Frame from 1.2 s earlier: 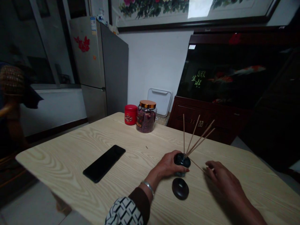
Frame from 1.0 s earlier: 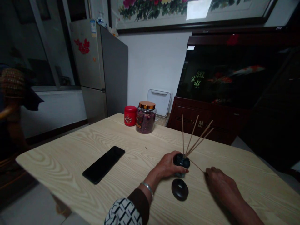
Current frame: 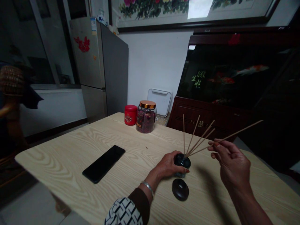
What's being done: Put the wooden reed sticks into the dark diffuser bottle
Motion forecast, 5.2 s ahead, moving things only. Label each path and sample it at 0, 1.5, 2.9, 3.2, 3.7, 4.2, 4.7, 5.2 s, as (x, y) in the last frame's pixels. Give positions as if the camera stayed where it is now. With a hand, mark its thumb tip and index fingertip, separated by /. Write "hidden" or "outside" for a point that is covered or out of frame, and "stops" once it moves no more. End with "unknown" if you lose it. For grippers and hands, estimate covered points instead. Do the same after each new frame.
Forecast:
dark glass diffuser bottle: (181, 164) (182, 149) (200, 163) (200, 163) (182, 148) (177, 162) stops
wooden reed stick: hidden hidden hidden hidden hidden (183, 130) (210, 174) hidden
wooden reed stick: hidden hidden hidden hidden hidden (181, 130) (210, 174) hidden
wooden reed stick: hidden hidden hidden hidden hidden (187, 132) (210, 174) hidden
wooden reed stick: hidden hidden hidden hidden hidden (194, 132) (210, 174) hidden
wooden reed stick: (201, 138) hidden hidden hidden hidden (187, 132) (210, 174) hidden
wooden reed stick: (224, 139) hidden hidden hidden hidden (183, 131) (211, 179) hidden
left hand: (189, 173)/(185, 157) (175, 162)/(175, 151) (194, 151)/(188, 118) (185, 151)/(186, 132) (175, 164)/(175, 156) (183, 173)/(180, 155) stops
right hand: (215, 143)/(216, 141) (186, 152)/(189, 149) outside/(269, 120) (247, 159)/(227, 135) (180, 148)/(184, 141) (181, 142)/(177, 146) (213, 175)/(214, 178) (182, 198)/(178, 175)

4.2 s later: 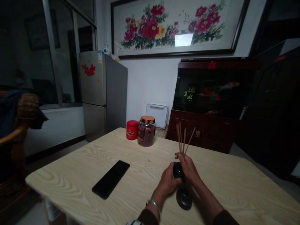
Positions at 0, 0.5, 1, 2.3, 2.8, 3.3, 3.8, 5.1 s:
round dark bottle lid: (184, 199) (184, 199) (183, 197) (182, 161) (180, 161) (179, 160) (182, 162) (182, 165)
wooden reed stick: (180, 141) (209, 181) hidden hidden hidden hidden hidden hidden
wooden reed stick: (179, 141) (209, 181) hidden hidden hidden hidden hidden hidden
wooden reed stick: (184, 142) (209, 181) hidden hidden hidden hidden hidden hidden
wooden reed stick: (189, 142) (209, 181) hidden hidden hidden hidden hidden hidden
wooden reed stick: (184, 142) (209, 181) hidden hidden hidden hidden hidden hidden
wooden reed stick: (180, 141) (209, 181) hidden hidden hidden hidden hidden hidden
left hand: (185, 182)/(181, 165) (185, 183)/(179, 166) (185, 183)/(179, 165) (185, 185)/(179, 166) (184, 185)/(178, 168) (184, 185)/(179, 166) (185, 185)/(179, 166) (181, 189)/(180, 167)
right hand: (180, 152)/(177, 156) (211, 182)/(213, 185) (186, 204)/(181, 183) (178, 164)/(182, 158) (183, 168)/(175, 157) (175, 163)/(178, 153) (182, 151)/(184, 145) (181, 169)/(180, 162)

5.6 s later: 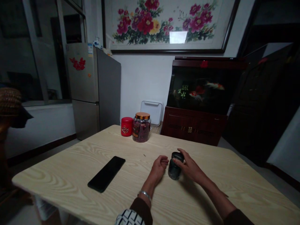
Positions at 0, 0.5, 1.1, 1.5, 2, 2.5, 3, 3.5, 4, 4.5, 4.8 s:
dark glass diffuser bottle: (175, 167) (181, 169) (181, 169) (181, 169) (179, 169) stops
round dark bottle lid: (177, 157) (182, 157) (182, 157) (182, 157) (180, 156) (177, 157) (180, 159) (179, 158) (180, 156) (194, 179) (179, 191)
left hand: (166, 166)/(168, 158) (171, 159)/(165, 165) (167, 116)/(170, 138) (165, 127)/(167, 146) (176, 161)/(171, 154) (182, 174)/(178, 163) (182, 177)/(179, 164) (182, 177)/(179, 165) (182, 177)/(179, 165) (184, 176)/(178, 163) (182, 174)/(179, 162)
right hand: (176, 157)/(177, 150) (195, 158)/(196, 173) (235, 119)/(224, 141) (218, 129)/(214, 149) (176, 153)/(180, 152) (176, 162)/(175, 156) (179, 166)/(172, 154) (177, 166)/(172, 148) (185, 165)/(174, 157) (192, 183)/(195, 172) (180, 200)/(179, 180)

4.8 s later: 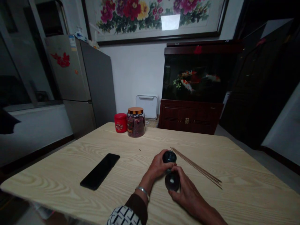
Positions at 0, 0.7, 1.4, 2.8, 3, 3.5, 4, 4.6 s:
wooden reed stick: hidden (192, 162) (193, 140) (170, 134) stops
right hand: (172, 190)/(171, 172) (196, 162)/(194, 164) (196, 146)/(196, 146) (186, 154)/(186, 156) (187, 159)/(187, 160) (187, 159)/(187, 160) (188, 158)/(188, 160) (188, 160)/(188, 162)

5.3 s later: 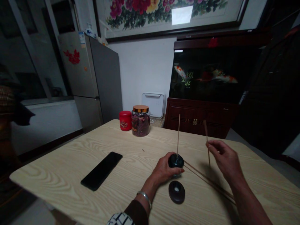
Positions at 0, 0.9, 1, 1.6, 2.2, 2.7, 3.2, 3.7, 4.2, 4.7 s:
wooden reed stick: (208, 144) (189, 138) (186, 140) stops
wooden reed stick: hidden hidden hidden hidden (201, 169) (223, 137) (195, 137) (185, 137) stops
right hand: (207, 145)/(207, 144) (188, 137)/(189, 137) (185, 141)/(186, 141) (197, 168)/(195, 169) (198, 165)/(197, 168) (223, 136)/(226, 137) (194, 137)/(196, 138) (187, 149)/(187, 151) (198, 170)/(196, 172) (197, 170)/(195, 171)

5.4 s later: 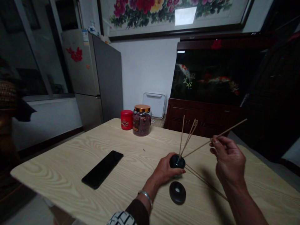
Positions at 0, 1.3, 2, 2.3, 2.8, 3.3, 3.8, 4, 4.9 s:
wooden reed stick: (215, 139) (190, 141) (190, 141) (190, 141) (190, 141) hidden hidden hidden hidden
wooden reed stick: hidden (206, 178) (204, 161) (225, 142) (210, 137) (190, 138) stops
wooden reed stick: hidden hidden (204, 182) (204, 182) (204, 182) (204, 182) (206, 181) (206, 182) (216, 138)
right hand: (212, 139)/(215, 138) (200, 171)/(199, 174) (201, 160)/(200, 161) (222, 145)/(222, 143) (204, 140)/(205, 139) (185, 147)/(184, 148) (200, 174)/(196, 177) (199, 174)/(194, 174) (210, 142)/(211, 140)

